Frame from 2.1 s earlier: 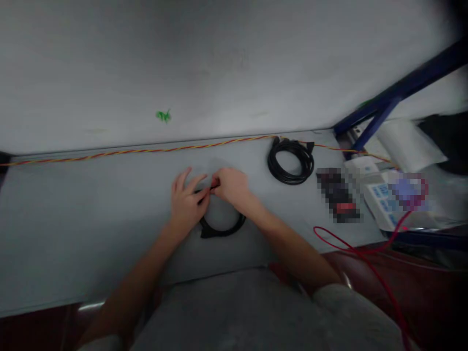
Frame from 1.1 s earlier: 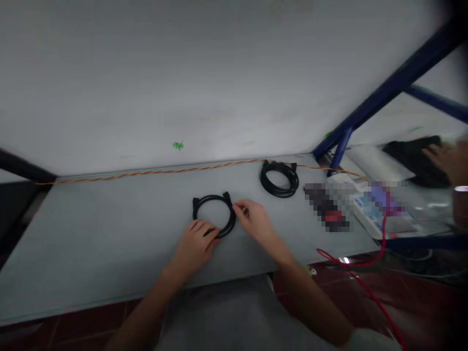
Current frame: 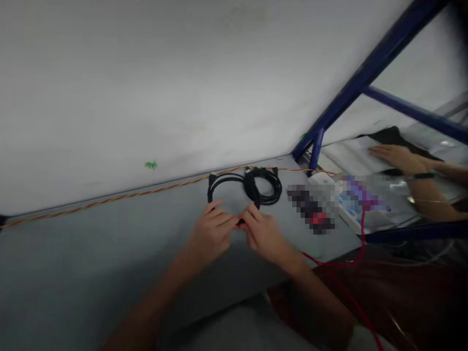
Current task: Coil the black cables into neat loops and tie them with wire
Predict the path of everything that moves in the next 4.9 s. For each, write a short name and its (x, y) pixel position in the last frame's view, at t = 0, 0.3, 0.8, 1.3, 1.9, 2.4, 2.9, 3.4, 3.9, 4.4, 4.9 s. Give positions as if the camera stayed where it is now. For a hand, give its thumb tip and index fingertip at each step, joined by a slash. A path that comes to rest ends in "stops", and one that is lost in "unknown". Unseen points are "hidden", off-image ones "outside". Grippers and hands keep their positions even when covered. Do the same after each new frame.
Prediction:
black cable with plugs: (233, 198) (265, 173) (265, 183) (262, 187) (262, 187) (262, 187) (262, 187) (262, 187) (262, 187) (263, 183) (251, 185)
left hand: (231, 221)/(243, 222) (260, 189)/(267, 193) (263, 198)/(271, 188) (199, 231)/(194, 209) (192, 238)/(188, 213) stops
right hand: (244, 223)/(238, 221) (269, 191)/(263, 187) (270, 194)/(267, 187) (213, 226)/(209, 211) (194, 244)/(188, 213) unknown

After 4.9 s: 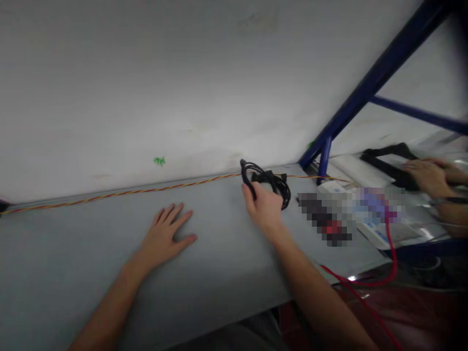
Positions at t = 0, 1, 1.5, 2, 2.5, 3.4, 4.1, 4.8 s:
black cable with plugs: (260, 183) (204, 236) (212, 220) (202, 213) (199, 217) (197, 215) (194, 211) (194, 212)
left hand: (194, 238)/(192, 213) (188, 225)/(189, 215) (188, 233)/(191, 223) (197, 238)/(198, 232) (202, 240)/(202, 235) (201, 237)/(199, 233) (195, 230)/(196, 225) (197, 232)/(197, 228)
right hand: (244, 188)/(247, 193) (184, 273)/(189, 255) (216, 246)/(210, 242) (226, 221)/(215, 216) (216, 232)/(213, 232) (215, 230)/(212, 231) (208, 238)/(199, 226) (219, 216)/(216, 217)

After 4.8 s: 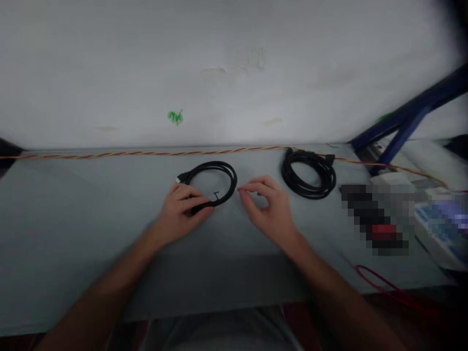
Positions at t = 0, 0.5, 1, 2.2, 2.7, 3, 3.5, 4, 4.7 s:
black cable with plugs: (211, 184) (213, 193) (210, 187) (213, 194) (205, 185) (204, 189) stops
long black twist tie: (216, 197) (221, 207) (221, 213) (224, 217) (221, 232) (220, 219) (215, 222) (219, 202) (214, 199)
left hand: (212, 208)/(213, 203) (216, 218)/(216, 215) (212, 207)/(211, 203) (216, 220)/(216, 217) (211, 209)/(211, 206) (209, 214)/(210, 206) (210, 210)/(211, 211) (208, 203)/(208, 208) (199, 197)/(196, 201)
right hand: (241, 194)/(237, 194) (223, 211)/(221, 212) (227, 217)/(219, 217) (223, 223)/(224, 222) (233, 246)/(235, 249) (226, 227)/(222, 228) (221, 224)/(219, 218) (232, 211)/(227, 194) (229, 204)/(229, 215)

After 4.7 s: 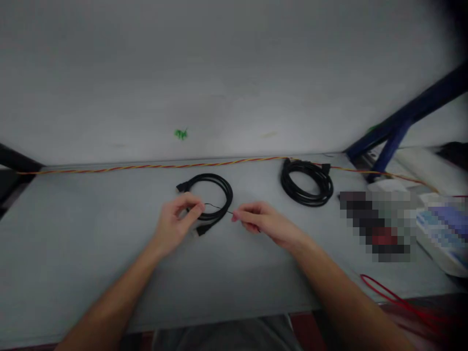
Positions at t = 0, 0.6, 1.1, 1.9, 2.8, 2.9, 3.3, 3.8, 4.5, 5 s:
black cable with plugs: (208, 198) (208, 198) (208, 198) (208, 198) (208, 198) (207, 199) (222, 217) (223, 233) (225, 233) (227, 232)
long black twist tie: (218, 208) (222, 226) (225, 209) (229, 224) (237, 173) (243, 170) (239, 185) (239, 179) stops
left hand: (204, 206)/(201, 210) (208, 234)/(197, 241) (204, 215)/(198, 222) (198, 221)/(192, 227) (204, 210)/(206, 195) (212, 218)/(216, 198) (204, 243)/(223, 248) (193, 236)/(208, 246) (214, 225)/(227, 216) (214, 225)/(225, 218)
right hand: (232, 212)/(232, 223) (235, 225)/(238, 231) (245, 208)/(247, 217) (253, 227)/(241, 213) (261, 187)/(258, 188) (265, 183)/(262, 184) (266, 180)/(265, 182) (259, 181)/(257, 174) (244, 208)/(239, 209) (248, 201)/(246, 200)

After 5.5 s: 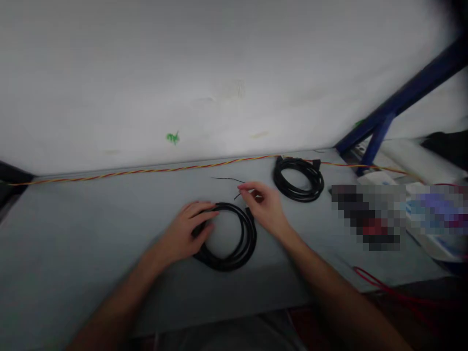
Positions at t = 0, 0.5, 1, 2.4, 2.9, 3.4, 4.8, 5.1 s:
short black twist tie: (238, 196) (215, 218) (213, 218) (203, 215) (228, 189) (236, 186) stops
left hand: (211, 226)/(221, 215) (211, 219)/(212, 221) (207, 217)/(208, 221) (202, 217)/(202, 218) (219, 192)/(218, 193) (224, 186)/(223, 179) (201, 245)/(190, 226) (201, 241)/(200, 225)
right hand: (242, 191)/(237, 189) (220, 223)/(216, 221) (217, 223)/(222, 224) (335, 190)/(353, 183) unknown

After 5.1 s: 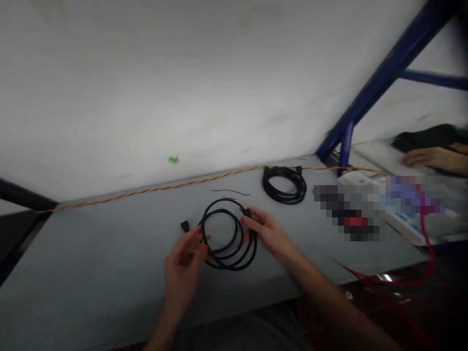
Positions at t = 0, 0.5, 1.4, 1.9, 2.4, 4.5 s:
black cable with plugs: (225, 234) (227, 229) (201, 245) (195, 240) (189, 243) (101, 244)
left hand: (202, 242)/(201, 231) (205, 252)/(210, 244) (126, 255)/(125, 249) (123, 249)/(123, 242) (159, 268)/(160, 253) unknown
right hand: (242, 217)/(240, 214) (246, 214)/(244, 212) (276, 203)/(275, 198) (269, 210)/(270, 207) (251, 236)/(246, 225) (245, 180)/(242, 177)

